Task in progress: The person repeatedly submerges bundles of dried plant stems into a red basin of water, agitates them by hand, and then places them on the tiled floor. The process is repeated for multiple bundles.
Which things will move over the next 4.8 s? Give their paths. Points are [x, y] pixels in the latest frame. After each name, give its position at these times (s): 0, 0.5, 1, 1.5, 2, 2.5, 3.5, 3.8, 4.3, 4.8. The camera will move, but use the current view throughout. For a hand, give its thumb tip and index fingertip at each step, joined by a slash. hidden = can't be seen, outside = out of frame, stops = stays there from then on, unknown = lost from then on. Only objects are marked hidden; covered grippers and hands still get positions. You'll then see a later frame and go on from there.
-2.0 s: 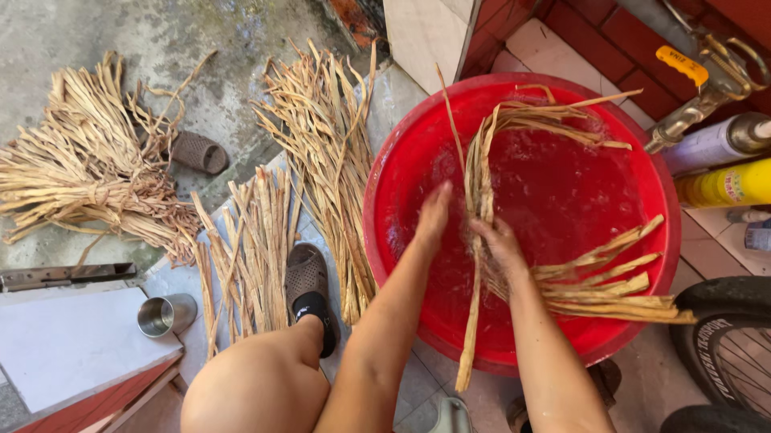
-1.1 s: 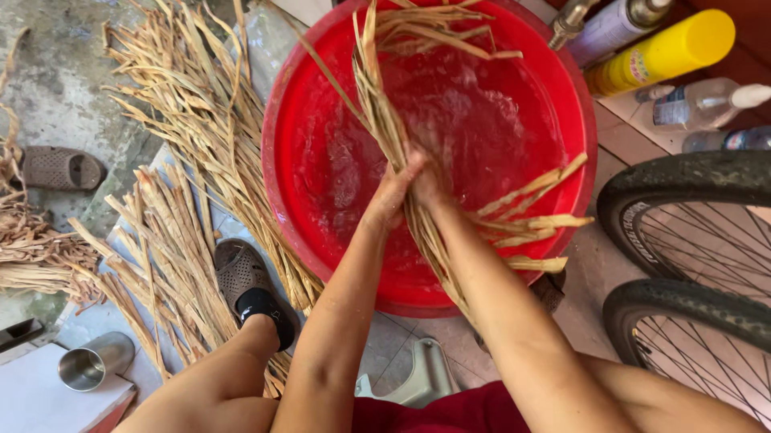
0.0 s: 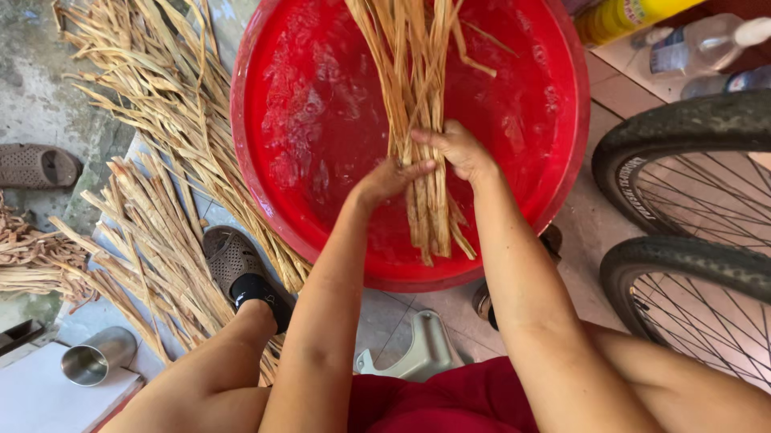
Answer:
bundle of dried plant stems: [412, 72] [416, 63] [417, 69] [425, 62] [410, 70] [446, 75] [389, 117] [453, 137] outside outside
left hand: [431, 169]/[420, 170] [423, 148]/[410, 151] [442, 171]/[433, 151] [433, 167]/[401, 175] [399, 122]/[383, 120] [391, 176]/[390, 177] [412, 199]/[400, 145] [446, 185]/[439, 81] outside [366, 116]/[348, 53]
right hand: [416, 130]/[415, 130] [424, 174]/[419, 159] [423, 191]/[416, 174] [397, 189]/[396, 175] [401, 198]/[404, 182] [415, 176]/[413, 166] [442, 199]/[439, 192] [498, 160]/[499, 160] outside [492, 116]/[499, 119]

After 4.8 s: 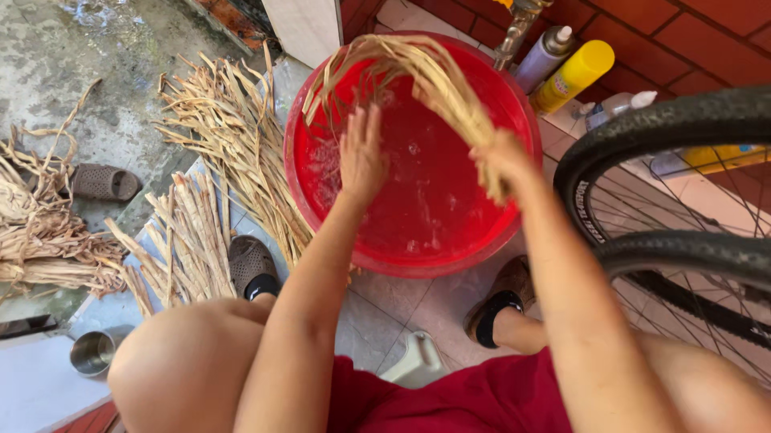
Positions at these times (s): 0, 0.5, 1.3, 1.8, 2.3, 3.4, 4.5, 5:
bundle of dried plant stems: [422, 60] [417, 110] [430, 52] [298, 60] [232, 125] hidden hidden hidden
bundle of dried plant stems: hidden hidden hidden hidden hidden hidden [236, 296] [179, 288]
left hand: [379, 150]/[372, 101] [407, 199]/[397, 197] [464, 87]/[451, 74] [326, 101]/[240, 45] [229, 83]/[133, 72] [98, 213]/[73, 206] [283, 325]/[231, 312] [185, 334]/[181, 326]
right hand: [474, 154]/[479, 158] [424, 224]/[425, 217] [447, 151]/[444, 143] [411, 159]/[398, 152] [376, 180]/[368, 176] [342, 242]/[345, 212] [363, 240]/[359, 225] [357, 224]/[358, 217]

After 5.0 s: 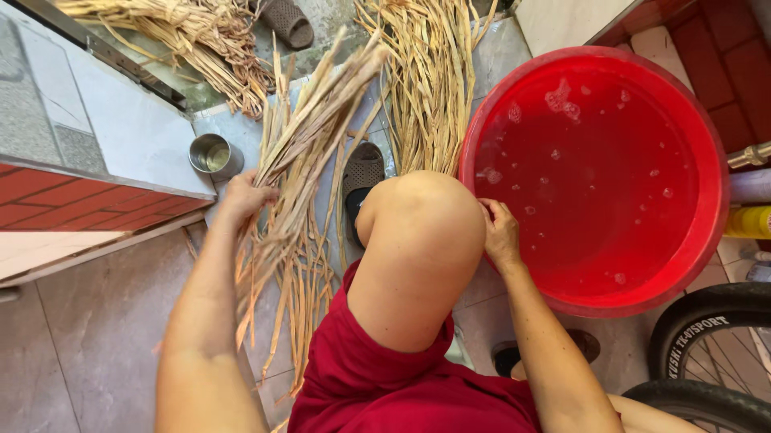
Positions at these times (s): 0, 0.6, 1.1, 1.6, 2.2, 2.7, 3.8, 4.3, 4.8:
bundle of dried plant stems: [295, 150] outside [652, 86] outside outside [589, 148] [622, 155] [594, 159] [601, 189]
left hand: [277, 190]/[275, 181] outside [608, 27]/[615, 17] outside [672, 198]/[676, 150] [506, 232]/[496, 230] [535, 256]/[531, 218] [517, 246]/[511, 253] [507, 246]/[509, 233]
right hand: [478, 205]/[479, 200] [468, 202]/[479, 192] [623, 153]/outside [722, 148]/[732, 142] outside [541, 203]/[539, 205] [552, 215]/[547, 213] [514, 213]/[502, 214] [550, 204]/[546, 203]

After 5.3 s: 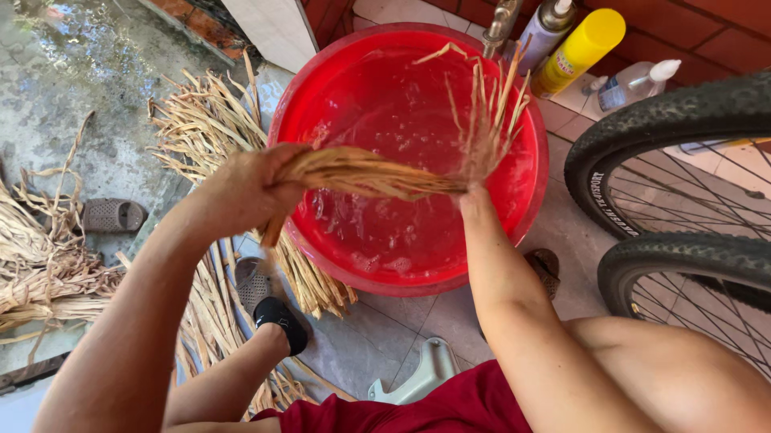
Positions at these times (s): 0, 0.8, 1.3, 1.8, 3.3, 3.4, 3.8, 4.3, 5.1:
bundle of dried plant stems: [416, 183] [414, 216] [410, 220] [410, 192] [360, 86] [384, 111] [403, 135] [394, 112] [384, 111]
left hand: [299, 193]/[308, 157] [375, 207]/[370, 194] [347, 188]/[345, 180] [313, 152]/[303, 142] [353, 124]/[306, 78] [383, 156]/[352, 119] [383, 204]/[359, 182] [432, 211]/[423, 201] [411, 197]/[409, 201]
right hand: [462, 159]/[457, 164] [440, 177]/[451, 168] [450, 162]/[447, 162] [468, 127]/[470, 125] [401, 141]/[373, 129] [402, 137]/[380, 137] [386, 188]/[393, 195] [398, 186]/[395, 190] [415, 193]/[422, 187]

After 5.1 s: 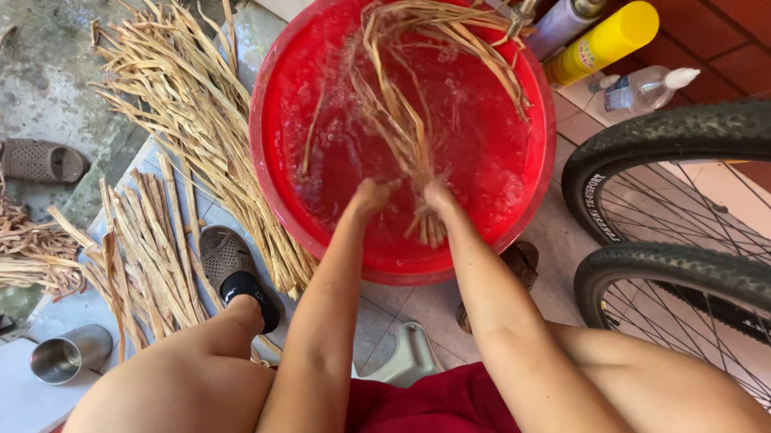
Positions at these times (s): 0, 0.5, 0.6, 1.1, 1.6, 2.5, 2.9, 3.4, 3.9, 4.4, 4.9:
bundle of dried plant stems: [379, 78] [358, 83] [383, 73] [386, 80] [402, 89] [387, 104] [359, 92] [336, 102] [347, 99] [432, 148] [434, 118]
left hand: [400, 176]/[396, 179] [385, 141]/[416, 143] [392, 139]/[419, 143] [383, 137]/[408, 140] [427, 149]/[418, 161] [405, 216]/[398, 206] [384, 154]/[380, 171] [359, 124]/[365, 126] [396, 173]/[391, 180] [435, 230]/[432, 222] [365, 157]/[360, 146]
right hand: [403, 172]/[411, 166] [389, 149]/[400, 136] [413, 130]/[413, 133] [404, 142]/[415, 132] [426, 145]/[404, 163] [402, 163]/[397, 161] [385, 187]/[387, 189] [386, 204]/[387, 205] [400, 157]/[396, 150] [440, 132]/[426, 135] [481, 115]/[449, 112]

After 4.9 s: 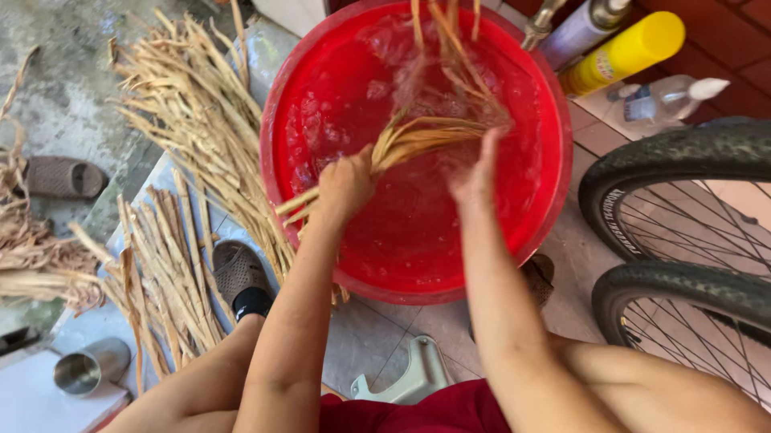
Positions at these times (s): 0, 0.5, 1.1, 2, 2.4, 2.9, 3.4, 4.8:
bundle of dried plant stems: [446, 130] [465, 167] [413, 88] [413, 177] [252, 52] [377, 96] [347, 100] [394, 104]
left hand: [376, 171]/[370, 159] [430, 239]/[431, 236] [352, 144]/[338, 135] [334, 214]/[341, 193] [258, 91]/[252, 97] [390, 175]/[388, 176] [383, 136]/[379, 128] [418, 224]/[414, 214]
right hand: [493, 127]/[460, 123] [445, 133]/[439, 144] [524, 138]/[484, 122] [494, 123]/[479, 114] [508, 138]/[498, 143] [389, 182]/[392, 176] [412, 215]/[406, 208] [405, 189]/[406, 174]

